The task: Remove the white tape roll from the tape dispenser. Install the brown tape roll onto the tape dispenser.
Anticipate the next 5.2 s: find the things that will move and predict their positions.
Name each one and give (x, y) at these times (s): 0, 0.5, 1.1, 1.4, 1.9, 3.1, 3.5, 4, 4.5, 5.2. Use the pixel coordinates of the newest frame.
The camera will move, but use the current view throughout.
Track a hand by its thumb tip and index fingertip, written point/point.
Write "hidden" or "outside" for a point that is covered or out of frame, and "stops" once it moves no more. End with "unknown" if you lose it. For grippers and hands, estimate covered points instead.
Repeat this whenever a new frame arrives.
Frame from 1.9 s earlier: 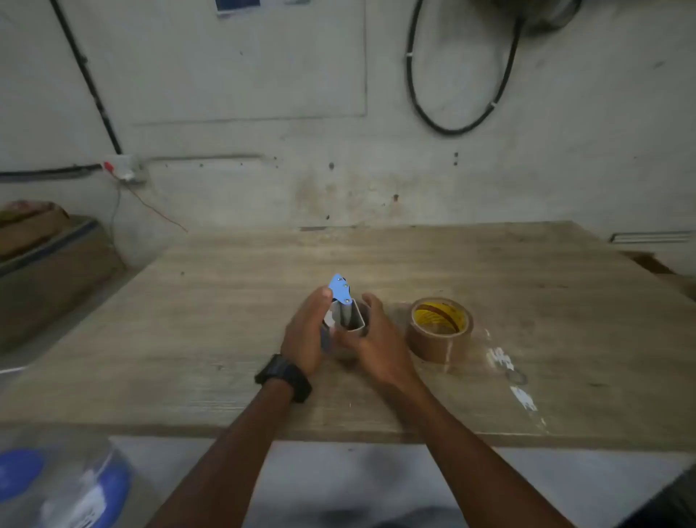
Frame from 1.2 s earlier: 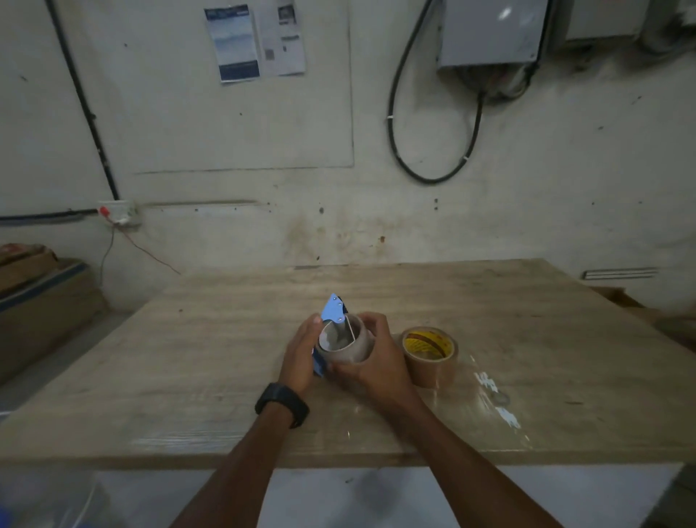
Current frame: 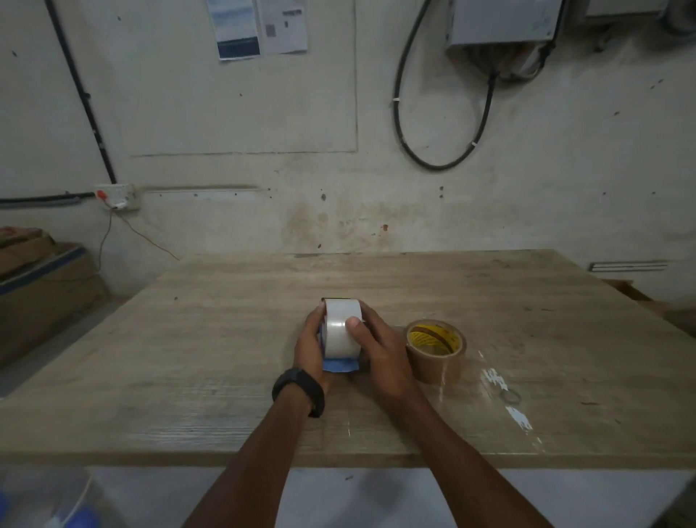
blue tape dispenser: (339, 344) (330, 339) (326, 332) (327, 331) (342, 327) (405, 306) (408, 307) (371, 315) (339, 336) (340, 336)
white tape roll: (343, 328) (346, 326) (366, 314) (365, 311) (377, 287) (541, 281) (534, 291) stops
brown tape roll: (435, 351) (435, 351) (435, 351) (435, 351) (435, 351) (435, 351) (435, 351) (435, 351) (438, 348) (435, 310)
left hand: (324, 308)/(345, 312) (321, 309)/(342, 316) (312, 306)/(327, 311) (311, 305)/(327, 311) (326, 301)/(345, 305) (393, 277)/(411, 280) (396, 277)/(413, 281) (356, 286)/(381, 292) (326, 308)/(343, 317) (328, 309)/(344, 315)
right hand: (349, 317)/(347, 300) (352, 313)/(349, 301) (381, 304)/(371, 291) (375, 304)/(380, 291) (385, 289)/(391, 273) (523, 288)/(531, 284) (526, 280)/(538, 283) (428, 336)/(436, 302) (423, 356)/(441, 314) (447, 332)/(445, 296)

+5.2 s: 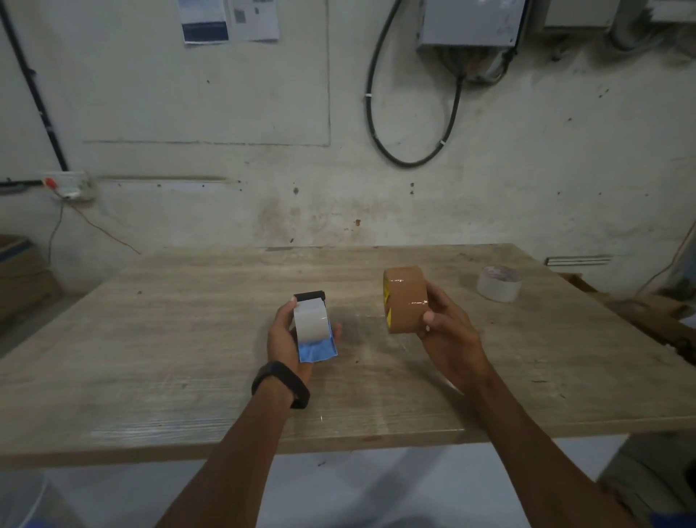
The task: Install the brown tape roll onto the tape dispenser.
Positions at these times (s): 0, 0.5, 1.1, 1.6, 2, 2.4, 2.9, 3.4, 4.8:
blue tape dispenser: (313, 327) (315, 326) (312, 325) (325, 324) (326, 314) (329, 311) (329, 307) (332, 298) (348, 315)
brown tape roll: (405, 299) (394, 321) (392, 330) (365, 311) (359, 310) (362, 311) (354, 319) (352, 317) (360, 320)
left hand: (301, 300)/(318, 306) (303, 300)/(321, 303) (300, 299)/(317, 304) (320, 300)/(324, 304) (322, 300)/(316, 282) (331, 297)/(307, 276) (338, 299)/(330, 281) (334, 306)/(329, 284) (345, 286)/(347, 290)
right hand: (416, 319)/(414, 286) (389, 351)/(399, 293) (373, 340)/(389, 299) (376, 306)/(365, 297) (368, 300)/(357, 297) (375, 300)/(357, 300) (361, 304)/(351, 310) (356, 328)/(364, 312) (355, 315)/(349, 309)

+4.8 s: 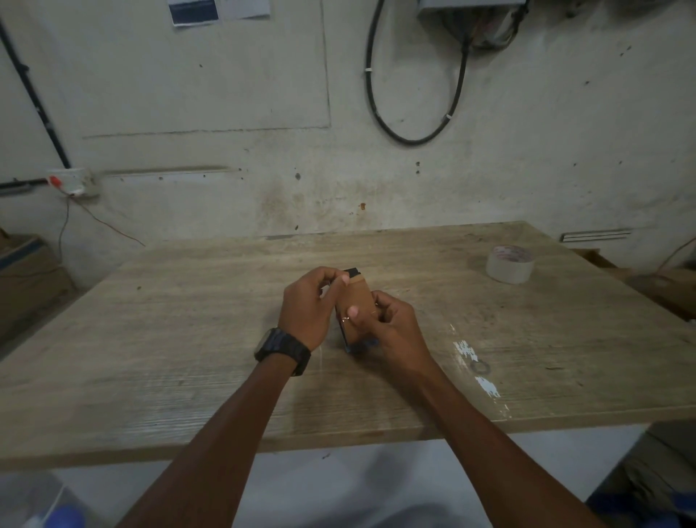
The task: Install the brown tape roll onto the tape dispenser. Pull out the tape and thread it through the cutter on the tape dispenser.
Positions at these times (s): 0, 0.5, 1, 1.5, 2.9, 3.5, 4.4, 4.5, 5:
blue tape dispenser: (346, 306) (339, 309) (338, 301) (328, 305) (336, 310) (332, 307) (333, 309) stops
brown tape roll: (358, 311) (351, 313) (356, 312) (348, 314) (361, 326) (359, 328) (363, 330) stops
left hand: (342, 275)/(345, 279) (322, 252)/(324, 257) (301, 251)/(305, 251) (309, 271)/(351, 288) (326, 272)/(346, 283) (320, 274)/(345, 282) (323, 276)/(348, 285) stops
right hand: (352, 306)/(347, 299) (349, 316)/(347, 310) (355, 315)/(351, 311) (353, 308)/(351, 293) (352, 281)/(356, 285) (349, 288)/(354, 290) (355, 287)/(355, 287) (362, 282)/(359, 283) (363, 280)/(358, 280)

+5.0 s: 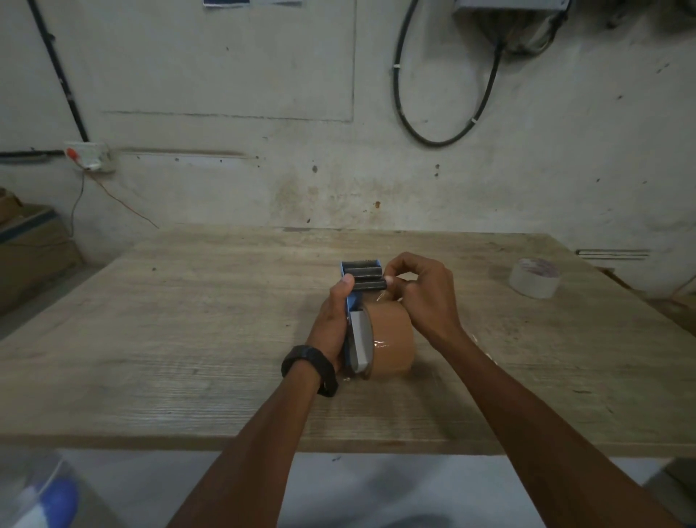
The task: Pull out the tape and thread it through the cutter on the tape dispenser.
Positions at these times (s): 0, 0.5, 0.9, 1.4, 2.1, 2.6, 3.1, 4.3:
left hand: (350, 275)/(373, 289) (353, 276)/(375, 287) (354, 278)/(378, 283) (330, 269)/(366, 282) (346, 259)/(355, 269) (337, 258)/(361, 269) (342, 259)/(373, 275) (342, 260)/(380, 274)
right hand: (389, 282)/(385, 282) (381, 272)/(379, 268) (389, 267)/(383, 273) (385, 269)/(370, 272) (372, 266)/(373, 255) (370, 273)/(358, 260) (381, 270)/(369, 257) (375, 263)/(372, 266)

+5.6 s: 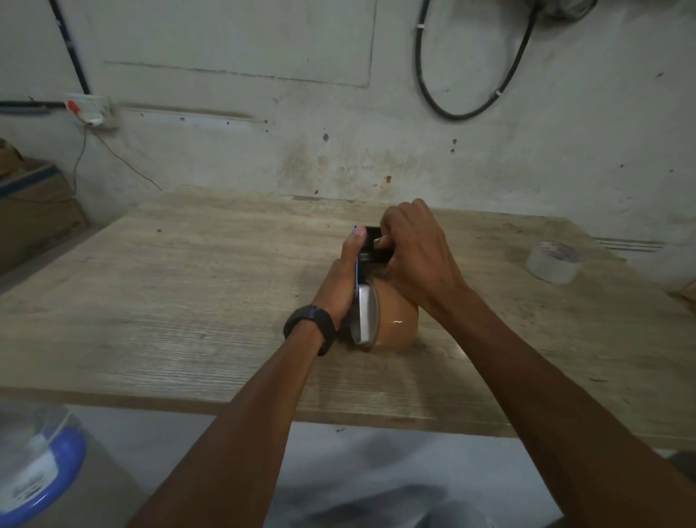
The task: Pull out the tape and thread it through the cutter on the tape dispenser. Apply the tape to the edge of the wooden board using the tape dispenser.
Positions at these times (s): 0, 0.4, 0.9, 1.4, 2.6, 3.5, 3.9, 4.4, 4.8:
blue tape dispenser: (364, 286) (359, 285) (371, 281) (369, 285) (379, 288) (372, 290) (389, 267) (412, 267) (410, 281)
brown tape roll: (393, 311) (386, 313) (399, 307) (393, 312) (404, 318) (403, 314) (427, 269) (446, 269) hidden
left hand: (366, 222)/(396, 247) (358, 230)/(389, 250) (367, 221)/(399, 240) (368, 227)/(401, 254) (390, 222)/(415, 258) (369, 236)/(400, 254) (402, 213)/(392, 243) (385, 190)/(408, 228) (413, 195)/(405, 220)
right hand: (377, 257)/(385, 240) (393, 241)/(391, 231) (411, 221)/(399, 221) (391, 235)/(390, 231) (421, 202)/(407, 199) (430, 175)/(425, 177) (384, 298)/(400, 296) (408, 285)/(409, 281) (413, 301)/(408, 287)

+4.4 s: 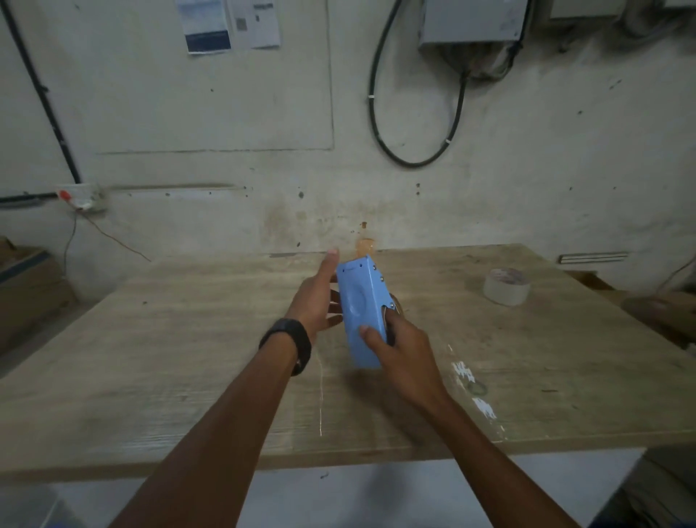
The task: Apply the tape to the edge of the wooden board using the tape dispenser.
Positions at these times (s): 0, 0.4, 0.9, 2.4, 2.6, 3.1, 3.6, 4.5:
blue tape dispenser: (365, 309) (363, 322) (363, 340) (357, 493) (359, 491) (360, 497) (361, 493) (365, 518)
brown tape roll: (395, 307) hidden hidden outside outside outside outside outside
left hand: (332, 247)/(358, 276) (357, 248)/(355, 269) (372, 270)/(364, 270) (370, 399)/(357, 392) (369, 403)/(360, 393) (352, 397)/(361, 398) (352, 393)/(359, 395) (369, 417)/(361, 397)
right hand: (363, 326)/(366, 322) (366, 340)/(363, 327) (362, 350)/(354, 346) (350, 475)/(348, 506) (354, 467)/(355, 502) (343, 480)/(341, 495) (341, 466)/(342, 486) (343, 481)/(336, 512)

